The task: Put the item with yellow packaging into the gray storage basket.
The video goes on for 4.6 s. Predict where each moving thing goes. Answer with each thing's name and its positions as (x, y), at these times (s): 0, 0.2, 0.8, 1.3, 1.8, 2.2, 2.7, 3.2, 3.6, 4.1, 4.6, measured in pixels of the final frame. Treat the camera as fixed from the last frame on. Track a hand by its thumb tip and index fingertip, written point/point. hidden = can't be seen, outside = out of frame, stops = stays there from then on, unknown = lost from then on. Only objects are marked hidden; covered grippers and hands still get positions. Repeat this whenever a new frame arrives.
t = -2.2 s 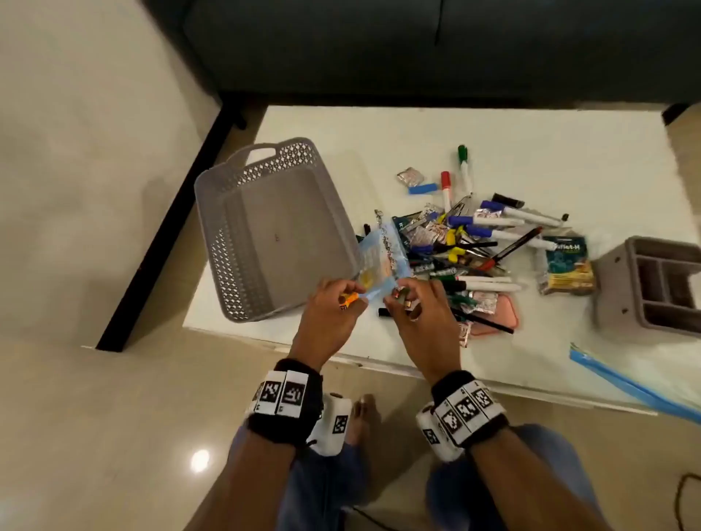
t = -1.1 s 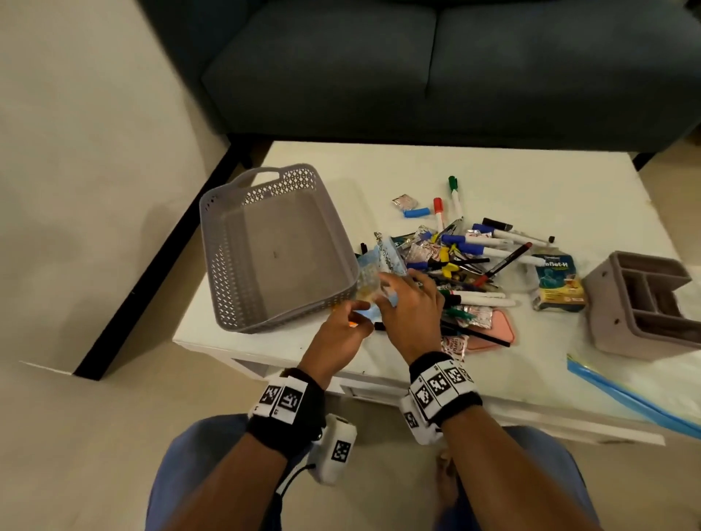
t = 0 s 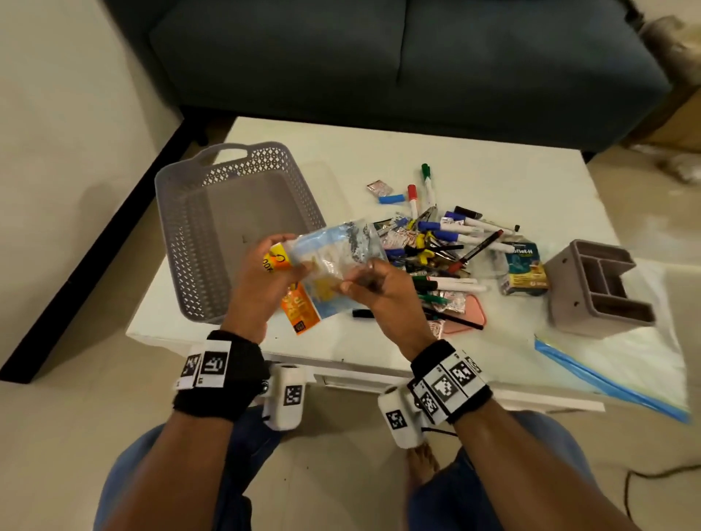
clear blue bag-clip packet with yellow-orange header: (325, 270) (331, 276) (332, 321) (341, 304) (342, 311) (338, 305) (334, 306) (333, 305) (329, 320) (331, 310) (333, 300)
yellow bag clip: (419, 242) (419, 242) (419, 242) (419, 242) (421, 237) (399, 242) (356, 279) (360, 273) (339, 291) (326, 298) (322, 304)
left hand: (311, 267)/(297, 235) (315, 269)/(309, 226) (310, 283)/(315, 276) (310, 268)/(317, 266) (313, 273)/(322, 266) (305, 273)/(313, 268) (304, 272)/(314, 265) (307, 270)/(315, 262) (333, 292)/(336, 280) (331, 273)/(335, 268) (336, 269)/(336, 267)
right hand: (344, 287)/(351, 286) (344, 298)/(337, 290) (377, 269)/(372, 276) (435, 253)/(435, 266) (426, 252)/(434, 257) (410, 256)/(419, 252) (372, 290)/(377, 281) (375, 272)/(375, 268) (353, 288)/(347, 282) (344, 299)/(340, 302) (341, 293)/(333, 268)

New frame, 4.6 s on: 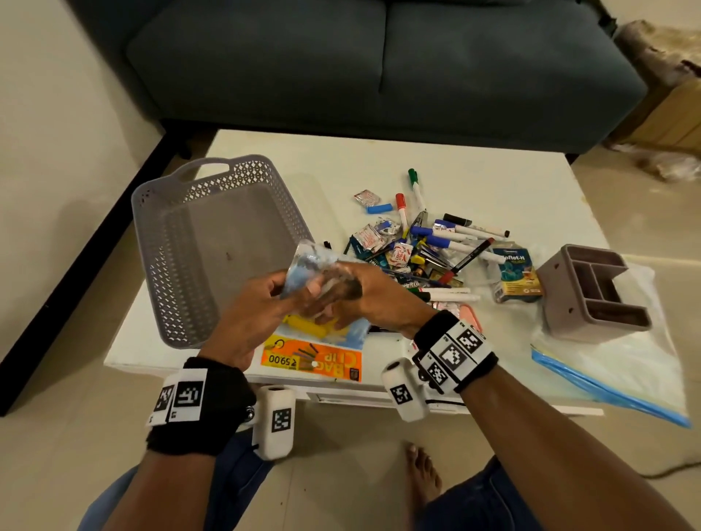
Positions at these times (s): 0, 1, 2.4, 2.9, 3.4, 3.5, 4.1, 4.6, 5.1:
clear blue bag-clip packet with yellow-orange header: (319, 321) (277, 260) (318, 285) (336, 300) (363, 314) (360, 317) (353, 312) (349, 311) (355, 316)
yellow bag clip: (307, 326) (259, 277) hidden hidden hidden hidden hidden hidden hidden
left hand: (320, 289)/(320, 285) (263, 281)/(260, 268) (402, 324)/(361, 269) (385, 339)/(377, 313) (372, 341)/(368, 326) (374, 342)/(365, 327) (359, 323)/(361, 322) (355, 318)/(351, 327) (355, 322)/(352, 331)
right hand: (327, 313)/(317, 286) (367, 304)/(371, 285) (369, 300)/(372, 300) (415, 252)/(410, 247) (413, 267)/(397, 265) (424, 260)/(404, 254) (405, 265)/(395, 255) (412, 265)/(394, 252) (412, 267)/(397, 251)

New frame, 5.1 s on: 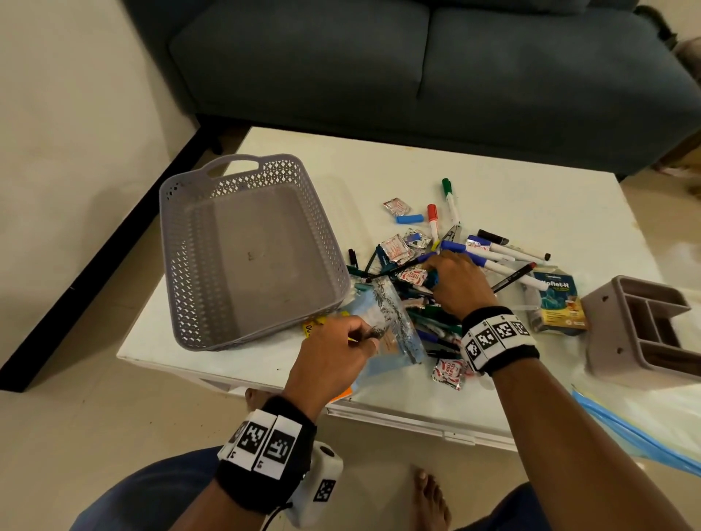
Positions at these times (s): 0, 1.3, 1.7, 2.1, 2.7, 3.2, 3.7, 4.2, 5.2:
clear blue bag-clip packet with yellow-orange header: (378, 333) (367, 348) (369, 349) (379, 327) (368, 325) (361, 335) (361, 342) (349, 326) (316, 320)
blue bag clip: (410, 219) (410, 219) (410, 219) (410, 219) (390, 199) (378, 233) (361, 277) (339, 336) (321, 336)
white marker with green cap: (474, 323) (474, 323) (474, 323) (474, 323) (474, 323) (474, 323) (460, 311) (449, 302) hidden
left hand: (377, 339)/(374, 349) (369, 321)/(367, 327) (374, 327)/(367, 335) (373, 327)/(367, 333) (361, 317)/(353, 326) (364, 337)/(354, 345) (358, 328)/(346, 335) (331, 299)/(319, 317) (295, 292)/(290, 309)
right hand: (441, 284)/(426, 265) (375, 323)/(372, 312) (369, 325)/(367, 313) (417, 219)/(410, 219) (392, 203)/(390, 198) (373, 330)/(374, 321) (388, 319)/(383, 308) (448, 304)/(447, 292) (427, 324)/(404, 306)

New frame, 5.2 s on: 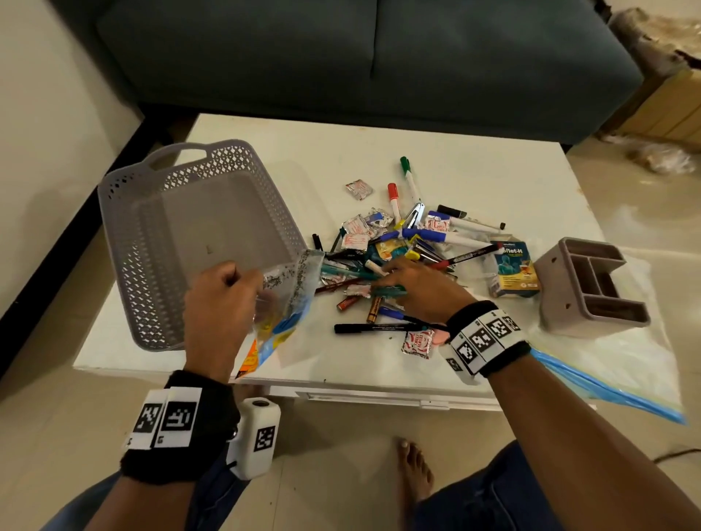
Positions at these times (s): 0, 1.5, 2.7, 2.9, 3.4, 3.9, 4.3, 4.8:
clear blue bag-clip packet with yellow-orange header: (280, 307) (309, 304) (322, 293) (326, 291) (328, 289) (348, 286) (343, 300) (324, 307)
yellow bag clip: hidden hidden hidden hidden hidden (339, 292) (324, 309) (307, 320)
blue bag clip: (288, 322) (314, 309) (324, 300) (329, 295) (333, 291) (350, 284) (337, 299) (313, 308)
left hand: (257, 281)/(253, 299) (289, 277)/(278, 292) (303, 267)/(296, 284) (307, 264)/(305, 279) (309, 264)/(308, 277) (336, 251)/(342, 257) (319, 279)/(318, 273) (301, 284)/(305, 264)
right hand: (394, 301)/(371, 286) (459, 286)/(454, 281) (438, 294)/(438, 272) (448, 292)/(441, 277) (442, 264)/(439, 271) (360, 276)/(358, 275) (360, 281)/(351, 260) (344, 291)/(337, 272)

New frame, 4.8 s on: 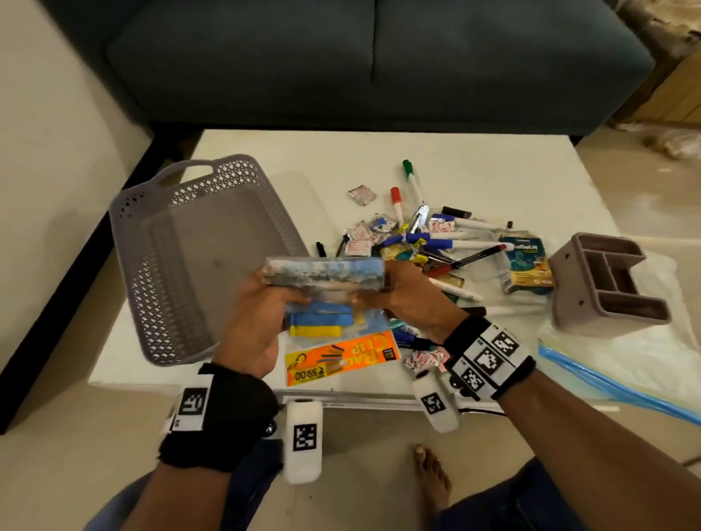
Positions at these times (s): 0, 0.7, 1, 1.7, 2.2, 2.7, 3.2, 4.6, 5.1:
clear blue bag-clip packet with yellow-orange header: (332, 317) (238, 263) (239, 271) (220, 279) (226, 279) (228, 278) (241, 268) (288, 285) (300, 282)
yellow bag clip: (315, 331) (242, 289) (239, 297) (221, 304) (225, 303) (227, 302) (239, 292) (283, 305) (291, 300)
blue bag clip: (321, 319) (240, 276) (238, 284) (219, 291) (222, 290) (226, 289) (240, 279) (285, 292) (294, 288)
black pen with red ends: (471, 258) (471, 258) (471, 258) (471, 258) (471, 258) (471, 258) (471, 258) (456, 271) (416, 277)
white marker with blue cap: (468, 244) (468, 244) (468, 244) (468, 244) (468, 244) (468, 244) (468, 244) (466, 253) (438, 271)
left hand: (308, 294)/(311, 275) (226, 265)/(202, 239) (218, 269)/(201, 246) (195, 275)/(182, 251) (199, 274)/(186, 250) (204, 273)/(190, 245) (221, 256)/(207, 232) (272, 268)/(263, 250) (281, 262)/(274, 246)
right hand: (352, 301)/(344, 281) (450, 295)/(438, 284) (374, 300)/(373, 261) (344, 298)/(343, 276) (357, 256)/(363, 231) (359, 292)/(343, 271) (464, 231)/(449, 222) (478, 271)/(469, 257) (448, 283)/(438, 259)

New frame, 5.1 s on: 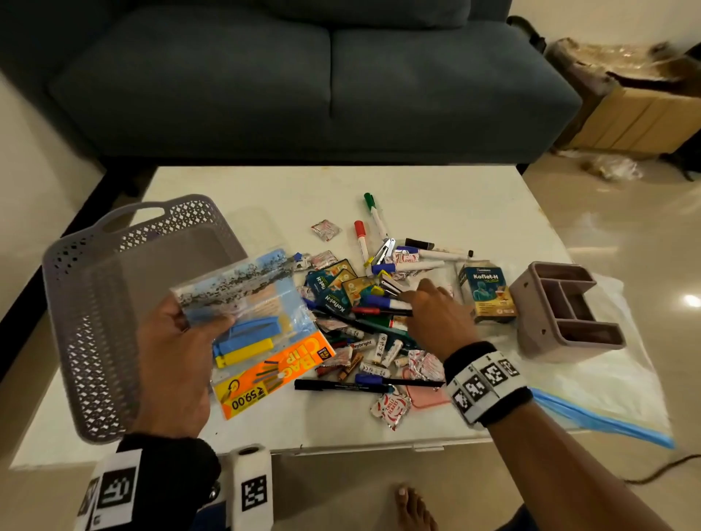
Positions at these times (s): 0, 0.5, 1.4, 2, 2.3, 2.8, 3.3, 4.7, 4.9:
clear blue bag-clip packet with yellow-orange header: (253, 332) (248, 333) (212, 312) (280, 383) (286, 400) (259, 375) (170, 308) (247, 342) (229, 344)
yellow bag clip: (244, 353) (240, 354) (209, 337) (259, 398) (264, 399) hidden hidden hidden hidden
blue bag clip: (246, 338) (242, 340) (211, 323) (264, 383) hidden hidden hidden hidden hidden
black pen with red ends: (378, 311) (339, 321) (345, 306) stops
white marker with blue cap: (399, 304) (366, 311) (353, 315) stops
left hand: (231, 311)/(223, 294) (227, 313)/(218, 290) (196, 302)/(185, 282) (251, 362)/(229, 362) (242, 374)/(244, 374) (244, 369)/(245, 351) (159, 326)/(141, 304) (231, 366)/(234, 343) (222, 357)/(221, 322)
right hand: (409, 316)/(399, 292) (371, 329)/(379, 300) (414, 305)/(415, 300) (298, 336)/(291, 300) (287, 340)/(278, 363) (263, 356)/(265, 334) (323, 291)/(316, 276) (354, 310)/(343, 304) (353, 305)/(344, 297)

